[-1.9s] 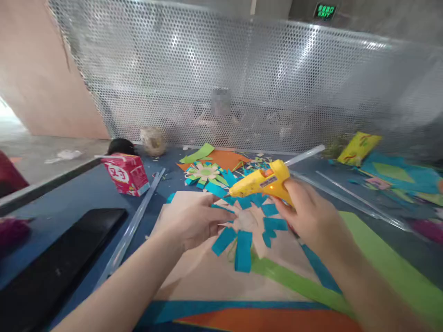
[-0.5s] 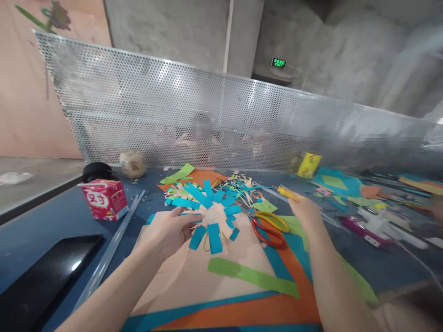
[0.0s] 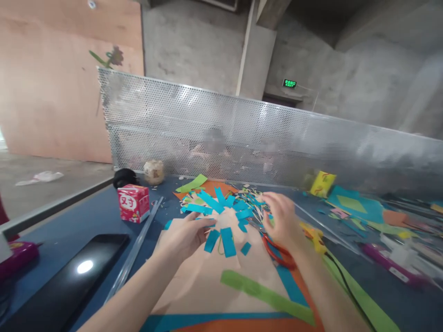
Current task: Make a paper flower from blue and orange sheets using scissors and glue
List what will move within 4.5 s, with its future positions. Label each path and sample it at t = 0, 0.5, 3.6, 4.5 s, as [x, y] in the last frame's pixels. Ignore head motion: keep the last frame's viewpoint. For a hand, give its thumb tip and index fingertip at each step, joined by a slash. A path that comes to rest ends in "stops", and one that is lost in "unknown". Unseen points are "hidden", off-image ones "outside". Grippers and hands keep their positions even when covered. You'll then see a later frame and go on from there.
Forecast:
blue and peach paper flower: [226, 218] [224, 217] [250, 218] [249, 219]
left hand: [216, 221]/[209, 212] [219, 218]/[209, 212] [227, 228]/[231, 220] [224, 220]/[227, 213]
right hand: [267, 214]/[261, 198] [239, 230]/[231, 218] unknown

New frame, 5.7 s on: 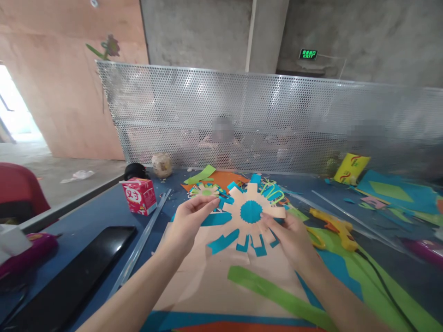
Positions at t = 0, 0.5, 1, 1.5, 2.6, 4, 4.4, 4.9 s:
blue and peach paper flower: [251, 212] [251, 212] [251, 213] [250, 213] [248, 214] [216, 204] [202, 193] [197, 187]
left hand: [218, 200]/[218, 199] [219, 201]/[218, 202] [220, 202]/[218, 204] [221, 202]/[219, 203] [223, 204]/[221, 197] [208, 203]/[204, 183] [193, 193]/[191, 187] [188, 189]/[185, 185]
right hand: [262, 214]/[260, 215] [262, 214]/[260, 214] [262, 214]/[260, 213] [262, 214]/[260, 216] [260, 215]/[259, 218] [220, 189]/[221, 189] [233, 172]/[227, 173] [257, 162]/[254, 161]

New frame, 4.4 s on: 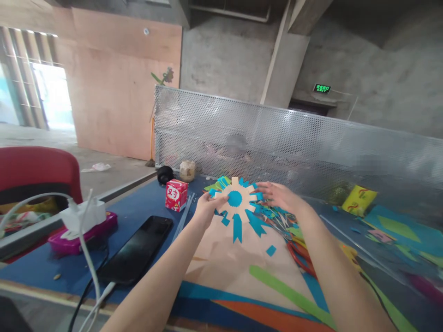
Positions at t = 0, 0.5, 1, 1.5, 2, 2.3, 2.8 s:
right hand: [260, 185]/[253, 186] [278, 180]/[276, 179] [251, 184]/[246, 185] [246, 188]/[245, 189] [244, 195]/[244, 190] [243, 195]/[244, 191] [285, 170]/[282, 173]

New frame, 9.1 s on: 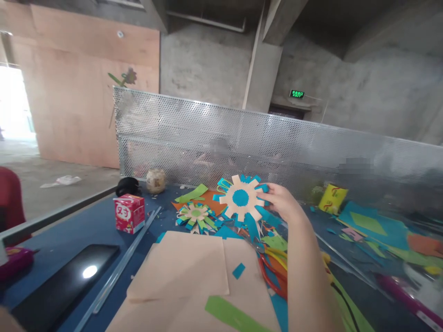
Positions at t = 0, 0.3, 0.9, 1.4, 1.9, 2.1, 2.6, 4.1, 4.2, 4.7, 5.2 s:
blue and peach paper flower: [240, 197] [233, 199] [216, 209] [252, 208] [252, 212] [266, 207] [280, 192] [230, 235] [236, 225] [226, 252] [224, 246]
small peach paper sheet: [186, 266] [186, 266] [186, 266] [185, 275] [178, 275] [177, 275] [177, 275] [177, 275] [177, 275] [177, 275] [170, 277]
right hand: [255, 194]/[255, 188] [248, 195]/[248, 188] [231, 199]/[232, 196] [266, 208]/[266, 205] [263, 216]/[265, 219] [271, 213]/[273, 216] [283, 211]/[290, 212] [246, 231]/[249, 229] [254, 225]/[256, 222] [222, 278]/[219, 261] outside/[186, 303]

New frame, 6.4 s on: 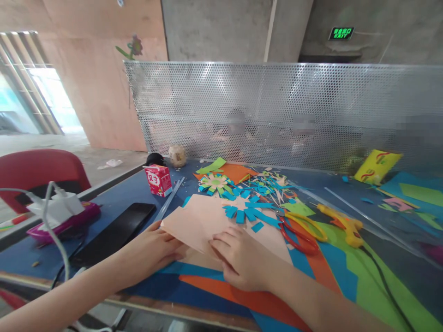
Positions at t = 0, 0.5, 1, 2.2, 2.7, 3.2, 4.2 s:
blue paper sheet: [197, 271] [197, 271] [197, 271] [192, 246] [173, 166] [206, 187] [206, 168]
small peach paper sheet: [199, 223] [195, 225] [201, 220] [213, 216] [205, 236] stops
large peach paper sheet: [211, 261] [207, 263] [269, 238] [264, 236] [236, 260] stops
left hand: [180, 253]/[188, 252] [186, 262]/[189, 255] [176, 237]/[167, 222] [180, 181]/[181, 181] [180, 70]/[171, 75] [178, 130]/[176, 136] [183, 177]/[180, 168]
right hand: [223, 265]/[211, 250] [213, 288]/[209, 246] [221, 251]/[216, 252] [228, 253]/[220, 247] [216, 242]/[216, 236] [256, 196]/[254, 185] [306, 234]/[296, 226]

